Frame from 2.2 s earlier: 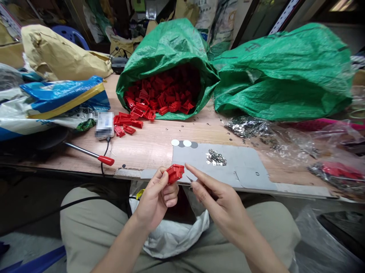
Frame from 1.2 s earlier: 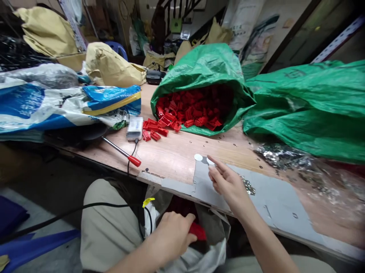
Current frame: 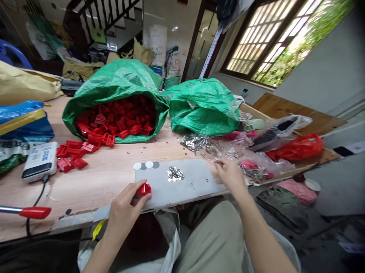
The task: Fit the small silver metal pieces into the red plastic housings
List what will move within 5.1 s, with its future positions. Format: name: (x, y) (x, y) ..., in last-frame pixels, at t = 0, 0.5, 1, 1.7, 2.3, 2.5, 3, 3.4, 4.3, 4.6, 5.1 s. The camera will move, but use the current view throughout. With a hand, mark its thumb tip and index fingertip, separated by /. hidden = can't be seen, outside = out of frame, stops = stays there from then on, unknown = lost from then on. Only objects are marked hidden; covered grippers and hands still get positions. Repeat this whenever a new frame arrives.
red plastic housing: (144, 190) (146, 191) (144, 191) (138, 192) (128, 197) (125, 203) (124, 209) (128, 210) (134, 198) (134, 194) (133, 195)
small yellow-handled screwdriver: hidden hidden hidden (202, 153) (154, 185) (152, 189) (154, 193) (156, 197) (176, 186) (173, 176) (164, 169)
left hand: (148, 193)/(147, 181) (148, 195)/(148, 181) (147, 195)/(147, 181) (145, 195)/(142, 186) (141, 198)/(135, 193) (139, 202)/(133, 198) (138, 206)/(132, 205) (142, 209)/(139, 203) (143, 202)/(139, 194) (143, 198)/(142, 188) (143, 197)/(141, 188)
right hand: (216, 163)/(213, 163) (213, 159)/(215, 162) (203, 157)/(201, 157) (197, 155)/(196, 157) (140, 185)/(143, 179) (139, 189)/(141, 180) (137, 200)/(141, 197) (144, 198)/(151, 208) (162, 187)/(163, 188) (171, 176)/(172, 179) (160, 171)/(158, 173)

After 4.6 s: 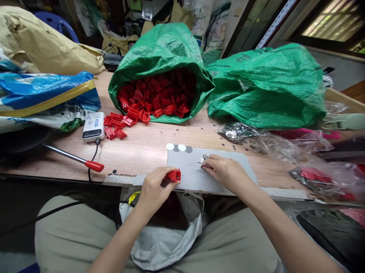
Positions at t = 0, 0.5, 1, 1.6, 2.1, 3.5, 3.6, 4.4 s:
small yellow-handled screwdriver: (208, 166) (199, 157) (197, 161) (185, 168) (196, 171) (191, 176) stops
right hand: (205, 165)/(205, 169) (195, 158)/(192, 159) (192, 162)/(190, 165) (180, 173)/(189, 179) (187, 171)/(185, 173) (185, 175)/(179, 179) stops

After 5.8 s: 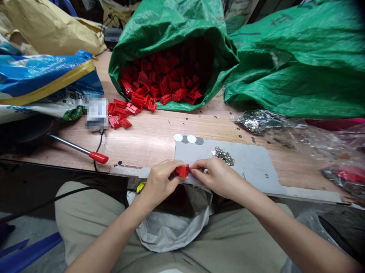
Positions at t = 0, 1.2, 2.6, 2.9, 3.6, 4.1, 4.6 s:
red plastic housing: (182, 171) (181, 195) hidden hidden hidden hidden hidden
red plastic housing: (125, 124) (125, 124) (192, 196) (179, 169) (179, 167) (180, 170) (178, 171)
small yellow-handled screwdriver: (198, 170) (197, 198) (211, 208) (255, 176) (262, 144) (200, 167) (194, 167)
left hand: (182, 173)/(186, 168) (178, 182)/(181, 203) (191, 200)/(199, 183) (184, 177)/(183, 163) (179, 171)/(183, 161) (177, 174)/(186, 165) (177, 175)/(180, 166)
right hand: (194, 170)/(190, 176) (199, 190)/(188, 181) (194, 198)/(188, 195) (244, 168)/(239, 163) (240, 140)/(242, 143) (187, 166)/(186, 159) (184, 168)/(183, 171)

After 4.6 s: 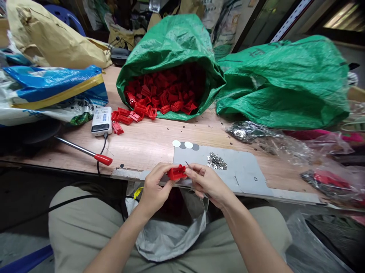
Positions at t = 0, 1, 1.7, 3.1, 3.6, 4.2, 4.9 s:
red plastic housing: (177, 173) (195, 190) (182, 172) stops
small yellow-handled screwdriver: (192, 169) (204, 186) (215, 162) (204, 173) (202, 171) stops
left hand: (176, 176)/(179, 167) (189, 191)/(194, 183) (181, 175)/(186, 164) (180, 175)/(186, 167) (176, 176)/(186, 168) stops
right hand: (183, 169)/(181, 173) (198, 186)/(194, 190) (208, 163)/(207, 168) (194, 174)/(191, 180) stops

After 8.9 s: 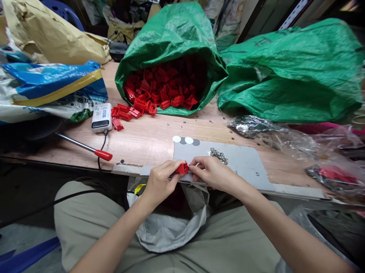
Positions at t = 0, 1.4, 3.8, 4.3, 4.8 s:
red plastic housing: (182, 168) (175, 177) hidden hidden hidden
red plastic housing: (117, 124) (117, 124) (117, 124) (192, 186) (180, 162)
small yellow-handled screwdriver: (197, 166) (191, 186) hidden (197, 179) (327, 153)
left hand: (178, 172)/(187, 163) (168, 176)/(170, 183) (167, 181)/(167, 172) (191, 189)/(189, 175) (183, 166)/(181, 160)
right hand: (190, 167)/(189, 173) (186, 185)/(179, 166) (117, 123)/(126, 128) (198, 179)/(198, 189) (309, 148)/(303, 146)

